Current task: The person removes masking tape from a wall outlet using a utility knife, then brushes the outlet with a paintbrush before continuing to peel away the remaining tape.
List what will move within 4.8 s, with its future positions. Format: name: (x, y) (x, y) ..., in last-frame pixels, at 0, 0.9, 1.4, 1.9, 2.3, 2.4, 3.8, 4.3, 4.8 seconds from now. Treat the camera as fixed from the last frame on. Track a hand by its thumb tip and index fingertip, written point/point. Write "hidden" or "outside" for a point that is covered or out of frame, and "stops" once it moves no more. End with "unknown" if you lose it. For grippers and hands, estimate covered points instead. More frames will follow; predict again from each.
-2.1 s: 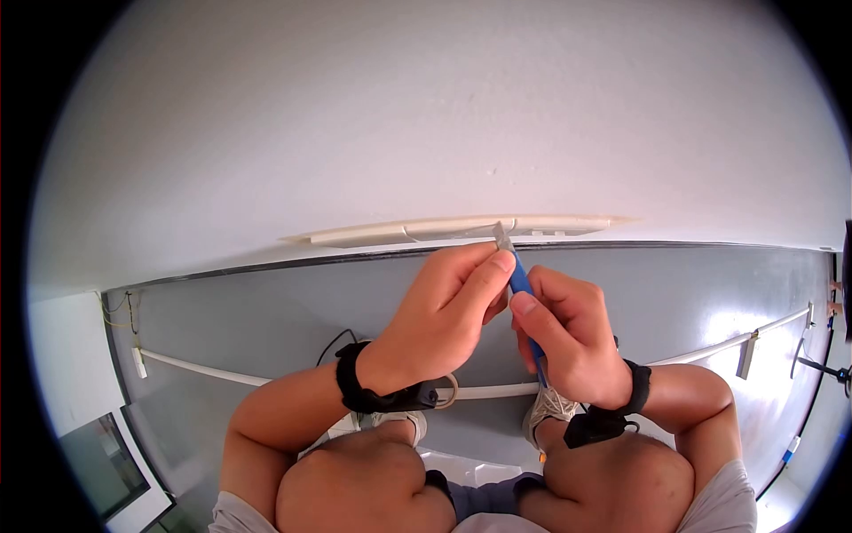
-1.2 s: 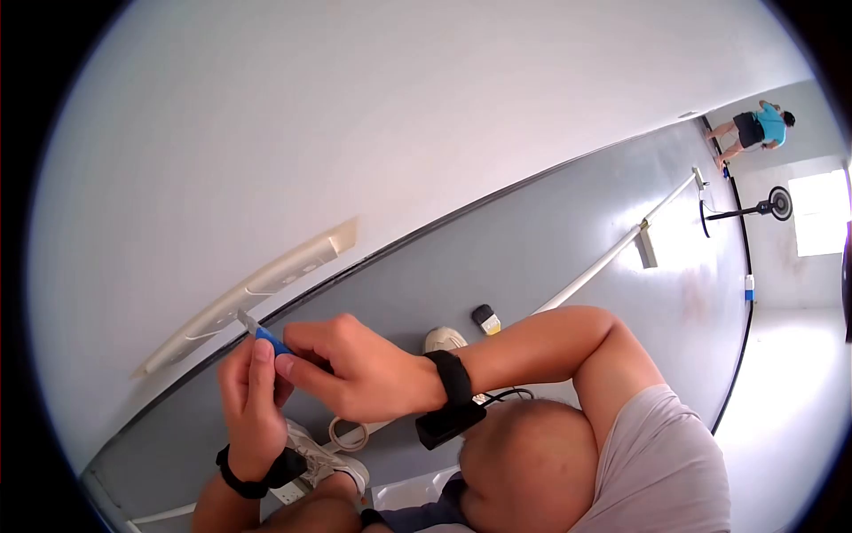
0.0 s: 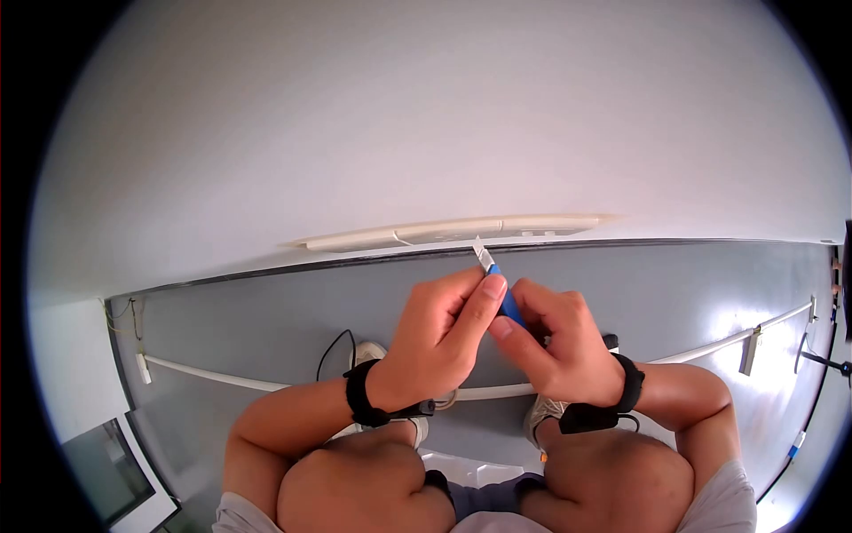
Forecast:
blue utility knife: (509, 305) (509, 285) (491, 278) (494, 273) (496, 272) (495, 273) (491, 280) (492, 274) (502, 273)
left hand: (497, 277)/(484, 315) (476, 270)/(473, 294) (477, 265)/(474, 291) (481, 255)/(476, 285) (483, 252)/(478, 284) (483, 252)/(477, 284) (478, 261)/(474, 290) (478, 253)/(474, 284) (489, 253)/(480, 284)
right hand: (496, 323)/(519, 329) (492, 299)/(505, 301) (494, 292)/(499, 294) (498, 283)/(499, 289) (498, 283)/(498, 291) (498, 283)/(498, 291) (496, 292)/(501, 297) (495, 285)/(499, 291) (504, 283)/(506, 290)

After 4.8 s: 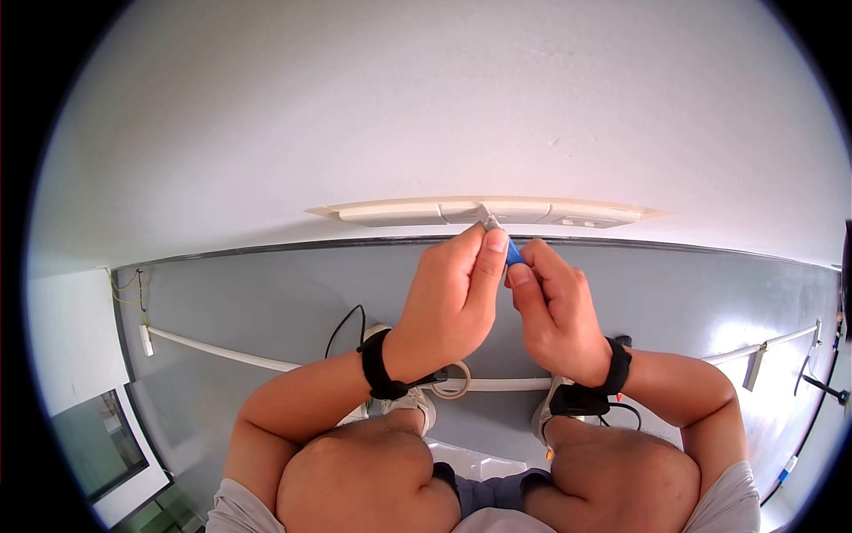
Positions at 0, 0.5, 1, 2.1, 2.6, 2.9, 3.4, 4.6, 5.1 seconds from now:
blue utility knife: (514, 255) (524, 256) (534, 257) (545, 259) (558, 261) (551, 270) (545, 291) (549, 291) (555, 281)
left hand: (501, 231)/(490, 265) (513, 231)/(503, 263) (526, 232)/(513, 264) (541, 234)/(519, 271) (555, 237)/(531, 269) (544, 273)/(521, 290) (492, 371)/(460, 366) (511, 286)/(536, 234) (516, 283)/(542, 239)
right hand: (515, 266)/(517, 274) (525, 265)/(526, 276) (534, 268)/(534, 279) (545, 270)/(546, 286) (556, 271)/(558, 292) (556, 288)/(554, 301) (564, 294)/(554, 311) (559, 303)/(561, 301) (566, 297)/(567, 293)

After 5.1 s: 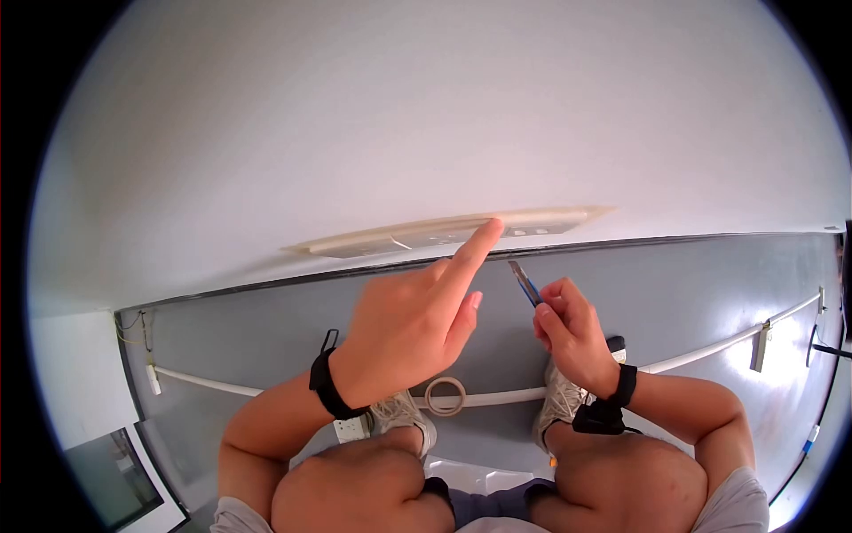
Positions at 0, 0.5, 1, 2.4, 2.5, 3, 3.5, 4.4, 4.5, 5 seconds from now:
blue utility knife: (530, 290) (545, 279) (498, 290) (492, 278) (489, 280) (495, 287) (517, 289) (465, 295) (456, 288) (442, 301)
left hand: (478, 295)/(494, 250) (504, 395)/(473, 397) (480, 301)/(473, 295) (491, 288)/(489, 300) (488, 292)/(484, 307) (493, 300)/(493, 301) (501, 312)/(500, 309) (473, 301)/(488, 306) (464, 299)/(483, 308) (439, 294)/(467, 303)
right hand: (542, 304)/(544, 301) (551, 303)/(544, 286) (492, 309)/(492, 294) (492, 309)/(492, 297) (491, 311)/(491, 302) (493, 319)/(494, 304) (521, 310)/(504, 306) (488, 328)/(490, 297) (486, 334)/(484, 298) (499, 340)/(498, 321)

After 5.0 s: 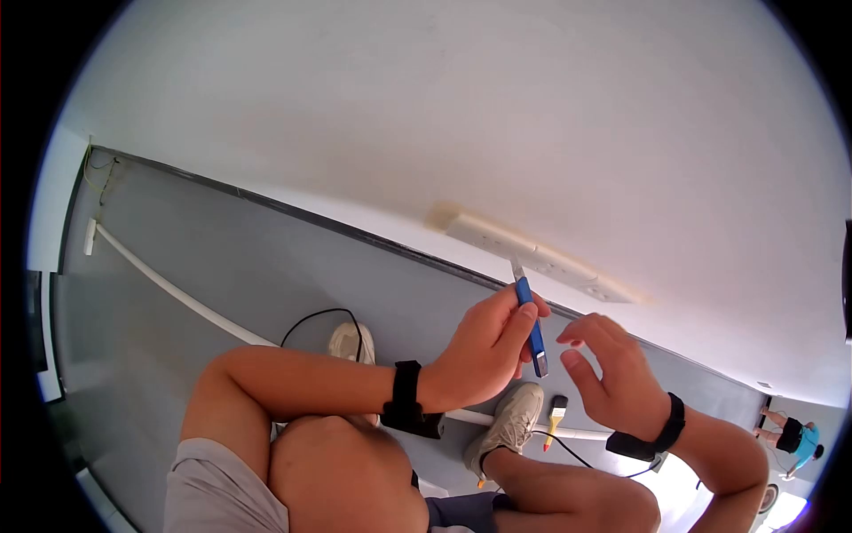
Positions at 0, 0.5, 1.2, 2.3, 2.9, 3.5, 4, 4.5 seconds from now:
blue utility knife: (528, 309) (534, 311) (538, 339) (545, 316) (546, 315) (544, 320) (548, 314) (542, 303)
left hand: (535, 303)/(544, 319) (543, 302)/(545, 317) (542, 309)/(528, 348) (547, 284)/(526, 320) (545, 288)/(528, 323) (552, 292)/(533, 322) (552, 294)/(541, 326) (546, 288)/(535, 323)
right hand: (566, 359)/(571, 343) (573, 343)/(578, 324) (548, 365)/(553, 374) (548, 328)/(544, 341) (550, 320)/(548, 341) (546, 311)/(533, 332) (548, 316)/(544, 332) (544, 310)/(540, 329)

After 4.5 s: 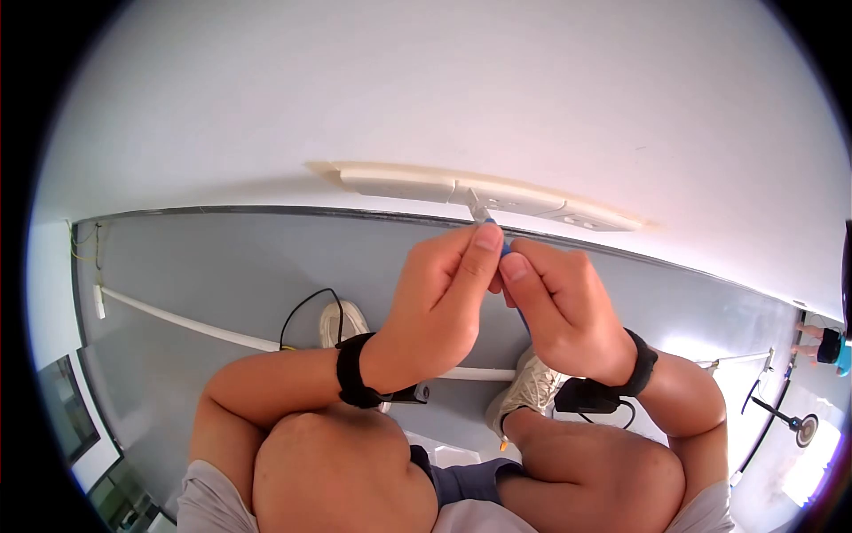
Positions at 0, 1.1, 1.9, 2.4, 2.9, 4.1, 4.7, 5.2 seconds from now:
blue utility knife: (505, 251) (503, 250) (514, 250) (520, 251) (525, 251) (548, 259) stops
left hand: (499, 227)/(501, 280) (496, 217)/(490, 276) (507, 220)/(505, 276) (516, 222)/(510, 276) (518, 219)/(513, 280) (548, 223)/(529, 279) (543, 228)/(532, 287) (544, 229)/(534, 284)
right hand: (510, 260)/(513, 286) (505, 256)/(501, 280) (514, 257)/(508, 280) (521, 257)/(513, 282) (530, 254)/(517, 286) (553, 259)/(538, 289) (550, 263)/(535, 292) (547, 264)/(535, 290)

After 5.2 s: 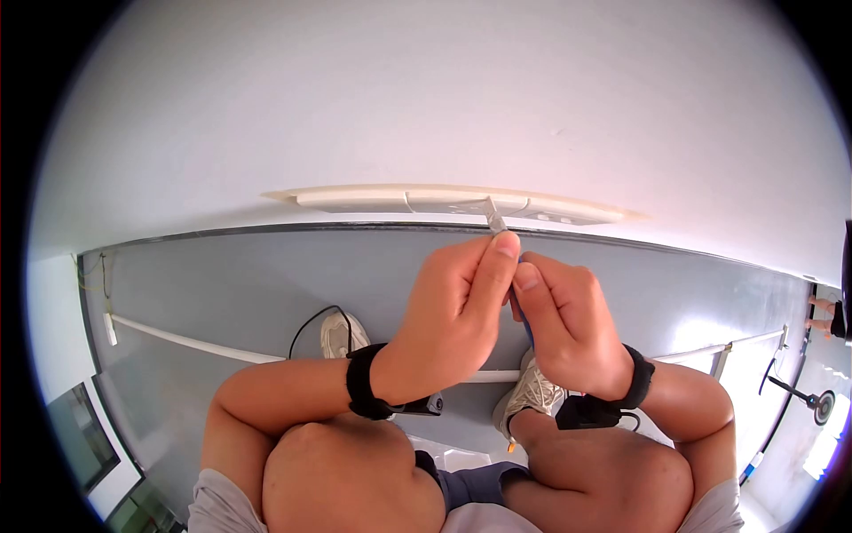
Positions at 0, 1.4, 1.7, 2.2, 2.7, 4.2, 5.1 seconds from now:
blue utility knife: (516, 266) (523, 267) (521, 264) (514, 265) (514, 262) (586, 301) (547, 329)
left hand: (513, 234)/(510, 291) (520, 234)/(508, 289) (513, 237)/(515, 285) (507, 239)/(508, 287) (508, 235)/(499, 288) (504, 430)/(489, 421) (469, 458)/(452, 450)
right hand: (521, 269)/(513, 296) (523, 268)/(515, 292) (520, 271)/(513, 294) (517, 271)/(511, 295) (518, 267)/(510, 290) (590, 317)/(576, 328) (563, 347)/(550, 321)

